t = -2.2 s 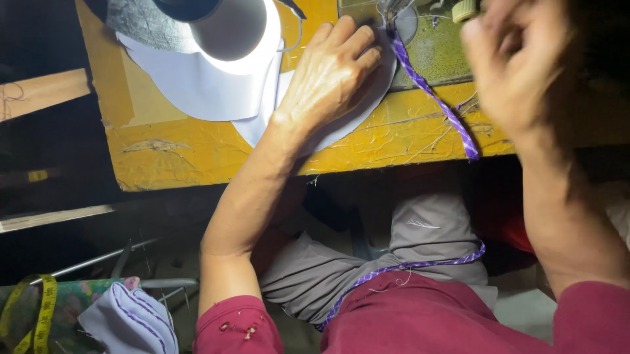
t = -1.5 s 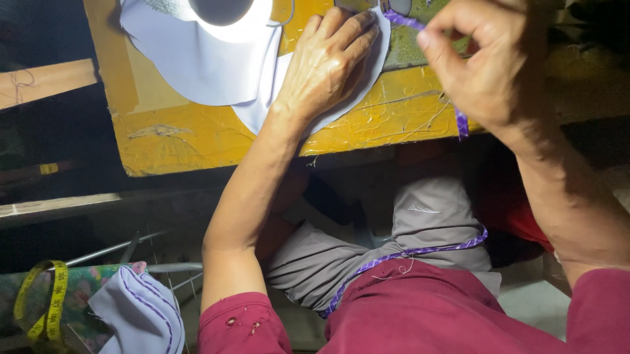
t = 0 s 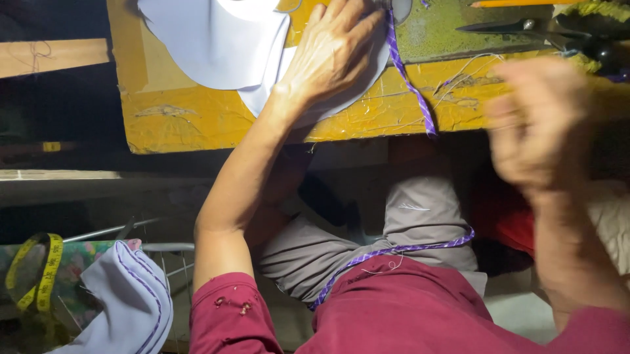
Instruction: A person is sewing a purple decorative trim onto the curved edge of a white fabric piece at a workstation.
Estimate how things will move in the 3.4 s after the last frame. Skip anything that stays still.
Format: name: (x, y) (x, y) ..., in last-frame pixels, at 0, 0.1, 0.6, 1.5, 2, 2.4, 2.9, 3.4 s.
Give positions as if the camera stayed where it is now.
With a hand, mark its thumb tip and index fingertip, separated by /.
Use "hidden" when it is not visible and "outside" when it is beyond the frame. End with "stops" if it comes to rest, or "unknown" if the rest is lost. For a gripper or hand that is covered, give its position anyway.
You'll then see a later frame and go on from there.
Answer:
white curved fabric piece: (276, 61) (276, 63) (293, 78) (279, 70) (280, 64) (282, 66) (280, 64) (278, 61)
purple checked trim strip: (406, 79) (406, 79) (400, 90) (416, 76) (406, 81) (407, 79) (432, 64) (410, 76)
left hand: (367, 42)/(378, 13) (372, 37)/(370, 14) (398, 69)/(407, 63) (366, 56)/(380, 36) (370, 55)/(388, 31) (365, 49)/(389, 24) (371, 55)/(381, 29) (374, 53)/(385, 28)
right hand: (499, 97)/(498, 69) (433, 122)/(455, 82) (424, 63)/(422, 70) (392, 42)/(393, 34) (386, 52)/(388, 50) (388, 43)/(390, 41) (410, 20)/(411, 47) (384, 49)/(389, 50)

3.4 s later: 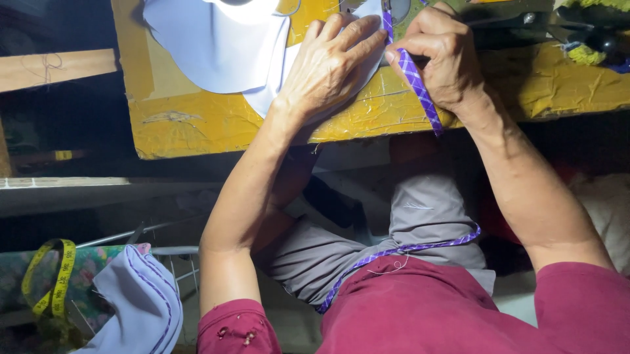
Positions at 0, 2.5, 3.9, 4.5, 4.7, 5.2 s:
white curved fabric piece: (280, 64) hidden (289, 62) (283, 66) (283, 66) (251, 58)
purple checked trim strip: (411, 75) (403, 76) (407, 78) (401, 98) (406, 75) (404, 59)
right hand: (385, 49)/(389, 50) (374, 57)/(377, 48) (379, 53)/(382, 38) (449, 100)/(428, 99) (409, 58)/(403, 22) outside/(412, 32)

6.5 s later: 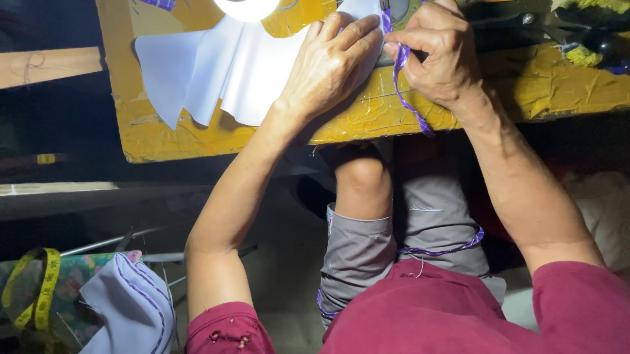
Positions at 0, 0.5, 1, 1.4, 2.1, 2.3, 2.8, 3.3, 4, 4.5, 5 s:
white curved fabric piece: (266, 71) (262, 77) (265, 76) (265, 81) (263, 77) (266, 76) (266, 83) (257, 83) (267, 81) (272, 79) (267, 84)
purple checked trim strip: (397, 74) (417, 66) (395, 79) (411, 75) (422, 80) (417, 81) (417, 81) (442, 69) (437, 71) (423, 79) (422, 74)
left hand: (376, 49)/(380, 31) (370, 57)/(374, 41) (377, 55)/(385, 34) (380, 50)/(383, 27) (371, 56)/(380, 29) (376, 55)/(386, 32) (382, 46)/(382, 18) (328, 78)/(295, 40) (373, 57)/(378, 41) (379, 53)/(389, 33) (345, 45)/(347, 10)
right hand: (388, 41)/(386, 39) (406, 17)/(401, 23) (384, 52)/(385, 55) (381, 49)/(385, 51) (384, 56)/(388, 59) (385, 59)/(389, 60) (384, 52)/(386, 52) (409, 24)/(403, 25) (396, 38)/(390, 38) (394, 44)/(394, 54) (387, 38)/(386, 41)

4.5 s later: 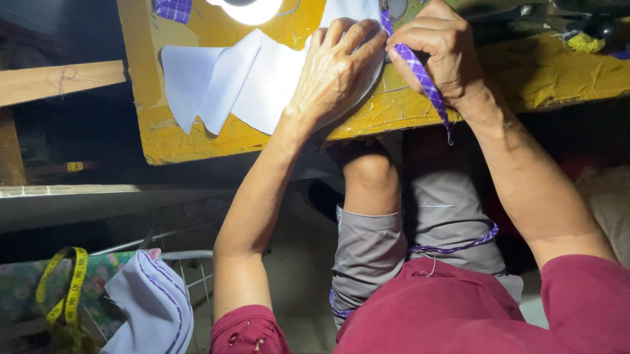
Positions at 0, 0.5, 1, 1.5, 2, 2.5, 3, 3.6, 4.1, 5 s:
white curved fabric piece: (276, 81) (272, 86) (293, 89) (281, 97) (281, 97) (281, 97) (278, 87) (281, 85) (288, 90) (283, 89)
purple checked trim strip: (420, 75) (420, 70) (435, 84) (426, 99) (414, 95) (400, 55) (402, 60) (392, 71) (393, 63) (393, 74)
left hand: (377, 52)/(385, 33) (344, 47)/(345, 14) (306, 94)/(276, 70) (404, 120)/(397, 121) (383, 139)/(378, 142) (380, 91)/(385, 74) (358, 53)/(368, 36) (365, 54)/(378, 29) (372, 48)/(378, 22) (367, 61)/(376, 36)
right hand: (390, 43)/(391, 52) (384, 38)/(383, 41) (432, 36)/(403, 44) (503, 68)/(482, 84) (511, 41)/(488, 44) (394, 17)/(388, 19) (396, 23)/(384, 23) (382, 43)/(381, 42) (379, 32)/(384, 34) (385, 50)/(380, 50)

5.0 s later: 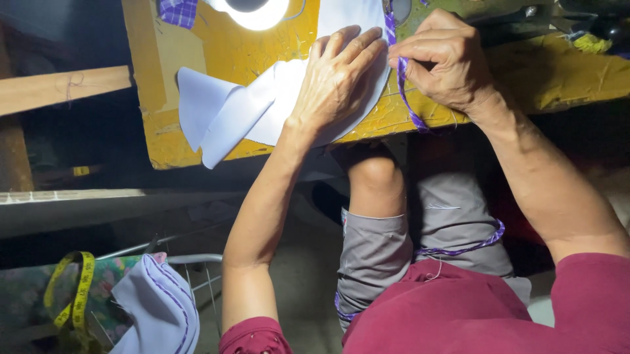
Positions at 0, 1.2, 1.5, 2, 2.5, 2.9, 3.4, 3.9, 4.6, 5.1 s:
white curved fabric piece: (290, 93) (293, 91) (294, 89) (292, 91) (291, 90) (293, 87) (294, 82) stops
purple checked trim strip: (402, 77) (410, 74) (401, 77) (401, 77) (413, 71) (408, 77) (401, 76) (401, 69) (418, 74) (408, 75)
right hand: (394, 53)/(389, 54) (397, 45)/(389, 45) (392, 57)/(388, 59) (388, 53)/(387, 54) (399, 35)/(394, 36) (394, 48)/(392, 56) (396, 50)/(392, 55) (387, 43)/(386, 42) (390, 55)/(393, 56) (395, 49)/(391, 52)

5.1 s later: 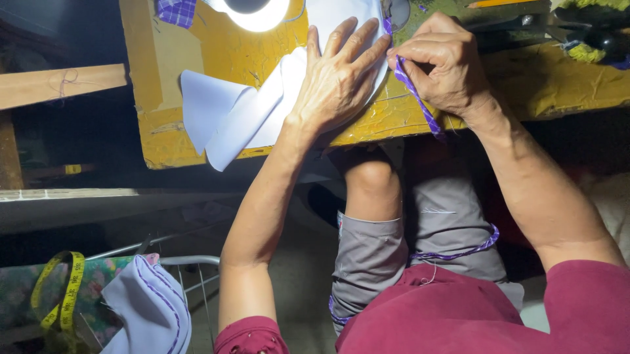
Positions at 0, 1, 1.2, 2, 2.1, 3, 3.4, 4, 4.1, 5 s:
white curved fabric piece: (290, 81) (287, 86) (288, 86) (287, 91) (285, 89) (275, 89) (270, 87) (270, 89) (269, 90) (274, 94)
purple checked trim strip: (406, 81) (423, 80) (413, 86) (411, 82) (414, 80) (398, 89) (397, 86) (399, 64) (397, 59) (397, 72)
left hand: (379, 68)/(387, 37) (371, 76)/(380, 50) (376, 75)/(385, 44) (383, 62)/(387, 31) (379, 62)/(384, 32) (365, 69)/(382, 45) (361, 65)/(379, 40) (366, 59)/(370, 41) (365, 60)/(370, 41) (370, 63)/(380, 37)
right hand: (394, 55)/(389, 58) (399, 49)/(393, 53) (394, 57)/(394, 66) (403, 48)/(391, 51) (398, 46)/(390, 48) (409, 70)/(386, 65) (408, 65)/(384, 60) (392, 58)/(397, 54) (400, 45)/(400, 52) (392, 63)/(395, 71)

